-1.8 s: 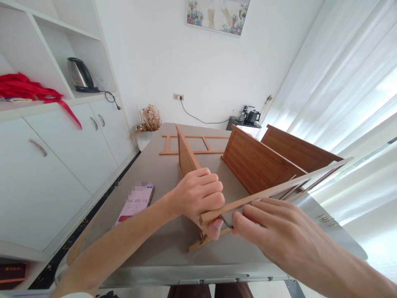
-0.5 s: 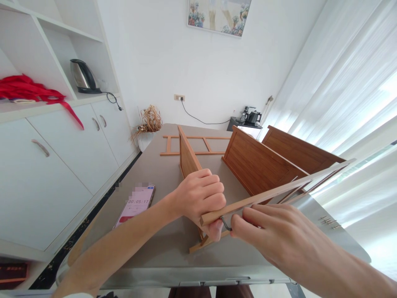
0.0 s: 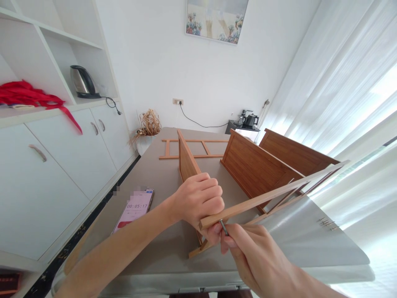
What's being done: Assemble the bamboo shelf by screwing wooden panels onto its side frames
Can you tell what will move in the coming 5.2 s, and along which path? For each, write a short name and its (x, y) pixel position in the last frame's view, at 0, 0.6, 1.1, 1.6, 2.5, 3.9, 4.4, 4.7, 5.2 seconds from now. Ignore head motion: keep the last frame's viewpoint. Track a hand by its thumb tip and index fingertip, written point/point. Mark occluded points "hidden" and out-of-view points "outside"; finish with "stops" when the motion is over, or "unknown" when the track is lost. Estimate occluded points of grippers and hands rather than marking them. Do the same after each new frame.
metal hex key: (224, 228) (222, 238) (225, 231) stops
left hand: (218, 213)/(212, 213) (220, 221)/(212, 214) (219, 223)/(212, 215) (220, 224)/(212, 215) (221, 222)/(212, 215) (221, 213)/(211, 211) (220, 218)/(212, 212) stops
right hand: (230, 238)/(226, 253) (228, 245)/(226, 253) (238, 230)/(244, 246) (240, 228)/(247, 244) (244, 227)/(247, 245) (230, 237)/(231, 255) (236, 231)/(242, 247) (238, 231)/(242, 246) (239, 229)/(240, 243)

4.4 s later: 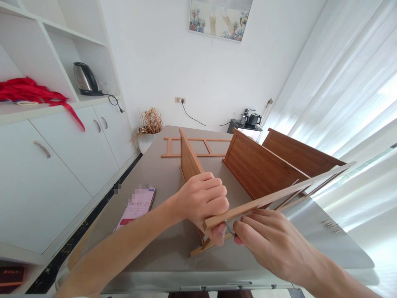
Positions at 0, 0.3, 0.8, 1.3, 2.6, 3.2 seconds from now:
metal hex key: (230, 230) (229, 230) (229, 231) (229, 231) (230, 233) (228, 242)
left hand: (225, 219)/(215, 212) (225, 223)/(215, 212) (225, 222)/(215, 213) (227, 224)/(215, 213) (229, 222)/(215, 214) (193, 252)/(191, 214)
right hand: (240, 232)/(246, 248) (243, 232)/(246, 248) (243, 230)/(244, 245) (244, 229)/(248, 240) (248, 229)/(249, 238) (235, 232)/(229, 237)

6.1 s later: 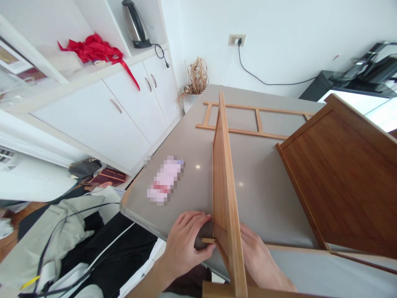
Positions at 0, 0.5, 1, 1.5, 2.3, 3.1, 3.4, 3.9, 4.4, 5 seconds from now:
small metal screw: hidden hidden hidden hidden hidden hidden outside outside outside (216, 265)
left hand: (208, 239)/(213, 223) (212, 247)/(211, 233) (214, 253)/(211, 241) (215, 252)/(210, 243) (218, 253)/(212, 238) (217, 250)/(210, 238) (217, 250)/(210, 238) (217, 253)/(211, 243) (211, 258)/(212, 247) (207, 256)/(209, 244)

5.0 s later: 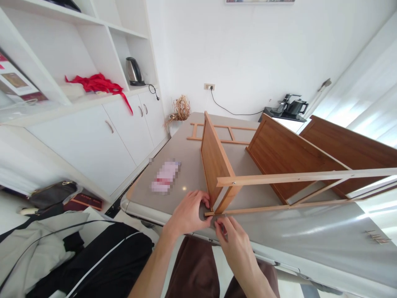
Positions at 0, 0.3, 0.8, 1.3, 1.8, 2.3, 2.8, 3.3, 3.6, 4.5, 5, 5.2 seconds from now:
metal hex key: hidden hidden hidden hidden hidden (233, 219) (223, 223) (219, 224) (218, 224) stops
left hand: (208, 217)/(209, 205) (206, 217)/(209, 204) (200, 205)/(207, 203) (200, 203)/(208, 202) (203, 211)/(209, 201) (209, 216)/(210, 203) stops
right hand: (218, 224)/(217, 227) (216, 223)/(214, 224) (217, 223)/(215, 221) (216, 225)/(214, 222) (218, 222)/(214, 219) (239, 225)/(234, 224) (230, 226)/(226, 227) (227, 228)/(221, 227) (226, 226)/(220, 226) stops

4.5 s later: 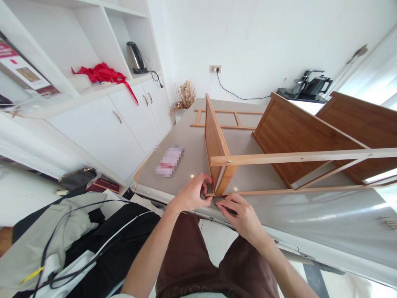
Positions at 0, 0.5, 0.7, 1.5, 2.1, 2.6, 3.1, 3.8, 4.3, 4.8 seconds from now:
metal hex key: (215, 204) (215, 203) (216, 202) (218, 202) (219, 206) (217, 204) (229, 205) (216, 205) (219, 201) (216, 202)
right hand: (223, 206)/(217, 206) (223, 205)/(217, 205) (223, 205)/(218, 204) (224, 205)/(221, 204) (228, 208)/(221, 209) (226, 206)/(221, 207) (235, 207)/(229, 206) (224, 211)/(217, 211) (227, 205)/(221, 205) (222, 204)/(217, 206)

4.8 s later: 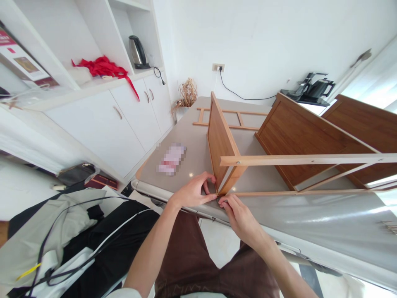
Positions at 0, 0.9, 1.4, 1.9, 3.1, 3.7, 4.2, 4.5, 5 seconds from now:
right hand: (226, 204)/(220, 207) (225, 203)/(220, 203) (230, 205)/(228, 206) (233, 204)/(228, 206) (229, 205)/(224, 206) (229, 205)/(224, 207) (228, 206)/(222, 210) (231, 208)/(220, 210) (228, 203)/(226, 208)

